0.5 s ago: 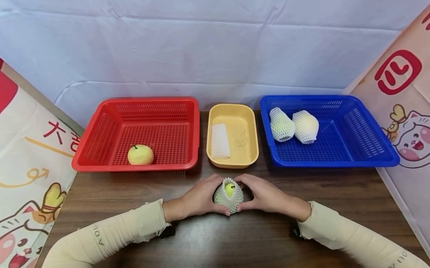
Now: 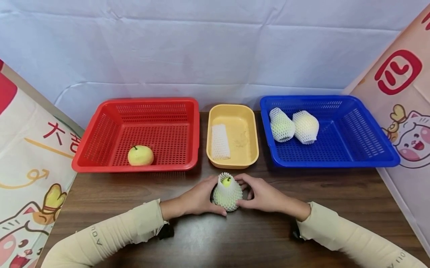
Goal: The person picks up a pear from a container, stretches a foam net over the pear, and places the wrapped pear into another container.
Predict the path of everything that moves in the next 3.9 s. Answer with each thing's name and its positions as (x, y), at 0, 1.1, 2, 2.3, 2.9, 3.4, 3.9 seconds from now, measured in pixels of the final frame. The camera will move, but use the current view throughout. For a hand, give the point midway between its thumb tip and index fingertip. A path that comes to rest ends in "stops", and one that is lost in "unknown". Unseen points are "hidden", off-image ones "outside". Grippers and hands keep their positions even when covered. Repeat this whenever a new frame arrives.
pear wrapped in white foam net: (228, 194) (231, 174) (236, 174) (239, 170) (254, 156) (297, 122) (340, 89)
left hand: (233, 195) (230, 174) (229, 173) (222, 172) (198, 165) (194, 166) (194, 166)
right hand: (238, 191) (239, 174) (244, 174) (247, 171) (263, 156) (306, 122) (349, 89)

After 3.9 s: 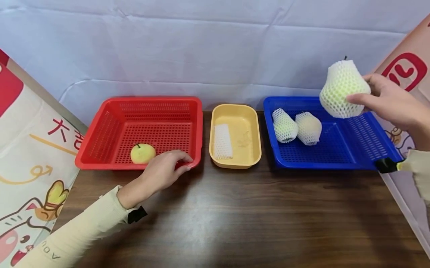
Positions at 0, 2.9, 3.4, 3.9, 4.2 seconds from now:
pear wrapped in white foam net: (345, 91) hidden (336, 129) (340, 128) (340, 128)

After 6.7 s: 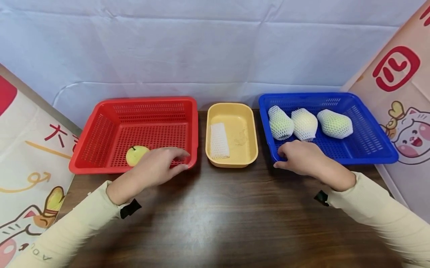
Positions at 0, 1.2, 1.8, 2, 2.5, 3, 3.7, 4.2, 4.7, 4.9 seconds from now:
left hand: (193, 161) (147, 142) (151, 157) (149, 157) (149, 157) (149, 157) (147, 153) (145, 152) (145, 148) (146, 147)

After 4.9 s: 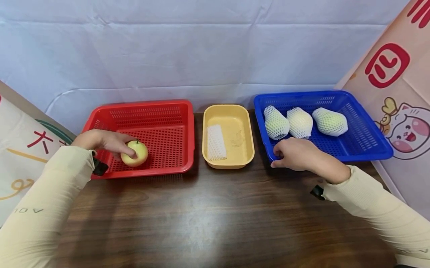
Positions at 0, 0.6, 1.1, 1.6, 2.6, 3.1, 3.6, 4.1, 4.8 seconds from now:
bare yellow pear: (134, 153) (134, 141) (143, 146) (157, 152) (212, 186) (226, 191) (230, 194) (232, 192) (230, 190)
left hand: (143, 150) (142, 143) (151, 147) (167, 156) (223, 188) (234, 191) (238, 195) (240, 193) (238, 191)

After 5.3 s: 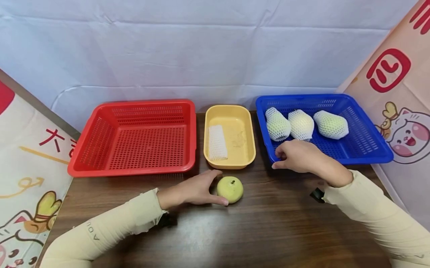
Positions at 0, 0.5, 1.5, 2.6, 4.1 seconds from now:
left hand: (230, 186) (212, 185) (189, 168) stops
right hand: (283, 165) (282, 165) (275, 152) (242, 135) (227, 152)

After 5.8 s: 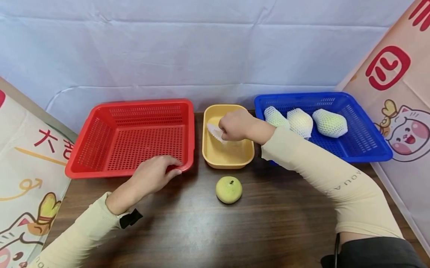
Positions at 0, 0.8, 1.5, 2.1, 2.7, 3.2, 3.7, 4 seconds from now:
white foam net sleeve: (217, 133) (219, 127) (216, 131) (210, 135) (212, 138) (214, 143) (209, 148) (208, 148)
left hand: (187, 168) (187, 156) (188, 126) (189, 128) (193, 132) (195, 136) (193, 134) (200, 143)
right hand: (232, 134) (248, 129) (247, 140) (246, 141) (247, 141) (245, 150) stops

